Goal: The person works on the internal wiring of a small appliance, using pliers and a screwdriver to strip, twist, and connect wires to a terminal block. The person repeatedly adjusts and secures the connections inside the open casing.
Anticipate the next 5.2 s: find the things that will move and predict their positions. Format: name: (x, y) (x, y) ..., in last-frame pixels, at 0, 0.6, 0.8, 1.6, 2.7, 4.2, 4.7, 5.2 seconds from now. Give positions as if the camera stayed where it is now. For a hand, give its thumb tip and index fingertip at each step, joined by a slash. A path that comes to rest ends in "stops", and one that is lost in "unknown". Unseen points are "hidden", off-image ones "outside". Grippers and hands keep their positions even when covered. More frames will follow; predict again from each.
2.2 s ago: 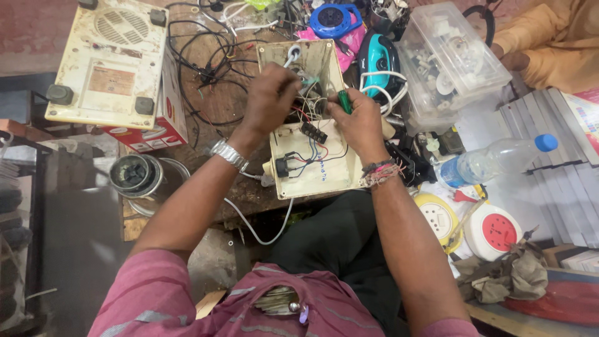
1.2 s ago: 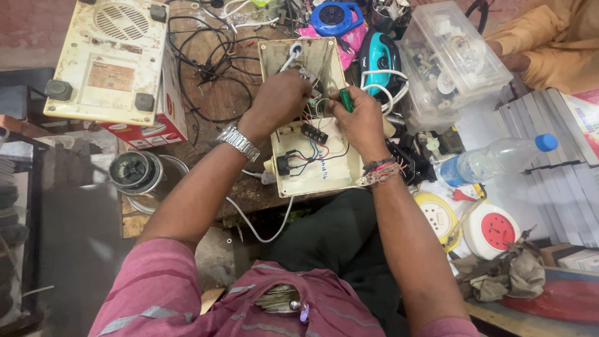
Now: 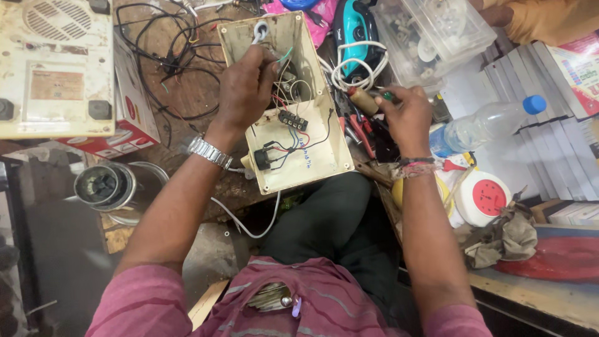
red-handled pliers: (360, 131) (360, 131) (360, 131) (360, 131) (405, 70) (314, 69) (310, 75) (313, 76)
left hand: (276, 64)/(268, 61) (273, 68)/(266, 67) (273, 69)/(265, 68) (274, 71)/(265, 70) (275, 65)/(267, 62) (284, 43)/(283, 46) (286, 55)/(281, 59) (282, 48)/(284, 57)
right hand: (380, 101)/(386, 90) (374, 135)/(376, 130) (356, 121)/(359, 114) (326, 141)/(326, 135) (419, 73)/(404, 71) (313, 107)/(311, 82) (325, 112)/(324, 103) (319, 113)/(311, 101)

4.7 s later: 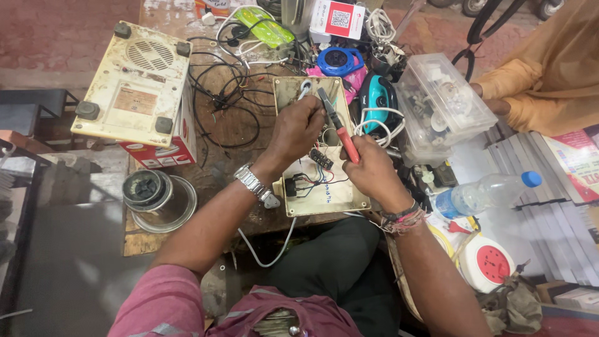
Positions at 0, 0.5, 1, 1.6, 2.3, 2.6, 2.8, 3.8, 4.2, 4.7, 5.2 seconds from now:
red-handled pliers: (340, 129) (342, 130) (342, 122) (338, 121) (364, 128) (386, 167) (367, 178) hidden hidden hidden hidden
thin green wire: hidden (321, 108) (325, 101) (325, 100) (324, 100) (331, 113) (325, 115) (329, 127) (329, 124) (331, 119) (324, 119)
left hand: (323, 111)/(318, 113) (319, 105)/(319, 112) (322, 104)/(319, 105) (316, 98)/(316, 103) (315, 103)/(316, 105) (319, 126)/(317, 124) (319, 124)/(316, 120) (320, 131)/(319, 125) (314, 128)/(311, 123) (311, 122)/(309, 118) (307, 117)/(305, 114)
right hand: (348, 162)/(347, 154) (342, 162)/(336, 151) (343, 157)/(336, 140) (340, 154)/(334, 145) (364, 160)/(354, 146) (383, 186)/(384, 175) (366, 192)/(373, 182) (335, 122)/(336, 119) (339, 113)/(345, 113) (336, 129)/(342, 106) (332, 139)/(331, 116)

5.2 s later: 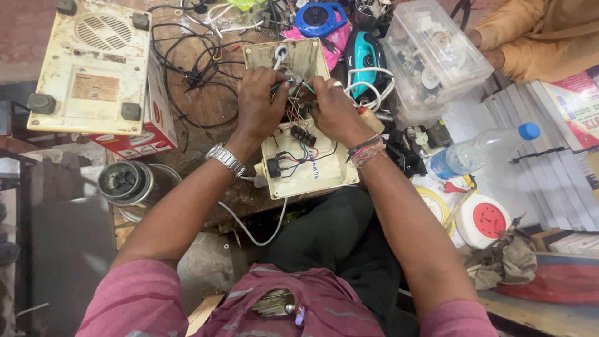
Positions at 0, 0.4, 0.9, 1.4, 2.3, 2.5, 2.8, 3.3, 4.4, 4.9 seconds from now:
open cream appliance casing: (299, 118) (299, 118) (299, 118) (299, 118) (291, 134) (288, 141) (257, 133) (281, 141) (291, 140) (291, 139)
thin green wire: (305, 85) (301, 84) (309, 91) (310, 88) (298, 120) (293, 125) (267, 108) (281, 121) (292, 113) (294, 111)
left hand: (287, 85)/(284, 82) (289, 90)/(286, 86) (291, 93)/(288, 89) (289, 89)/(286, 86) (280, 126)/(278, 123) (279, 130)/(279, 127) (253, 106)/(254, 100) (266, 125)/(262, 122) (276, 116)/(274, 110) (278, 115)/(276, 110)
right hand: (318, 107)/(313, 82) (316, 103)/(309, 72) (333, 117)/(322, 100) (373, 155)/(377, 151) (349, 154)/(351, 146) (333, 152)/(333, 144) (314, 160)/(316, 152) (319, 159)/(321, 158) (303, 101)/(306, 81) (318, 106)/(321, 100)

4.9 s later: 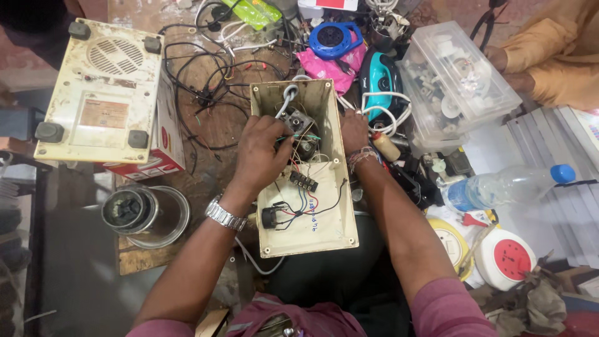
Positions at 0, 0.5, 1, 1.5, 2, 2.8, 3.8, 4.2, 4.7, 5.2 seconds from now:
black-handled screwdriver: hidden hidden (398, 77) (371, 99) (341, 98) (333, 97) (334, 90) (323, 92) (327, 79) (327, 87)
thin green wire: (305, 138) (306, 137) (310, 140) (317, 152) hidden hidden hidden hidden hidden hidden
left hand: (289, 140)/(287, 136) (288, 138)/(287, 133) (292, 141)/(290, 136) (295, 149)/(296, 147) (295, 160)/(295, 156) stops
right hand: (330, 125)/(334, 119) (325, 115)/(332, 112) (384, 86)/(400, 63) (355, 99)/(386, 67) (326, 101)/(350, 71) (317, 99)/(333, 69) (319, 66)/(319, 81) (303, 74)/(309, 96) (305, 70)/(309, 73) (311, 95)/(317, 105)

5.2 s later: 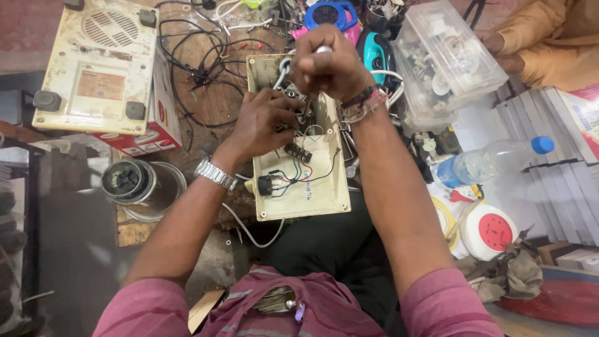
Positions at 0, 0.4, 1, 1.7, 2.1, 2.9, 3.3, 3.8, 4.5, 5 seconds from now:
black-handled screwdriver: (321, 56) (307, 76) (306, 86) (311, 80) (308, 83) hidden hidden hidden hidden hidden
thin green wire: hidden hidden hidden hidden hidden (313, 120) (310, 121) (303, 111) hidden hidden
left hand: (291, 136)/(293, 130) (291, 137)/(294, 133) (291, 135)/(292, 131) (292, 134)/(293, 131) (289, 132)/(291, 129) (296, 121)/(292, 117) (293, 122)/(291, 118) (294, 113)/(291, 108) (295, 119)/(300, 122) (299, 121)/(297, 125)
right hand: (305, 63)/(312, 75) (299, 35)/(297, 54) (319, 95)/(311, 88) (306, 74)/(311, 57) (305, 69)/(301, 55) (366, 139)/(366, 126) (362, 123)/(362, 114) (318, 128)/(315, 118) (326, 116)/(321, 117) (315, 118)/(314, 116)

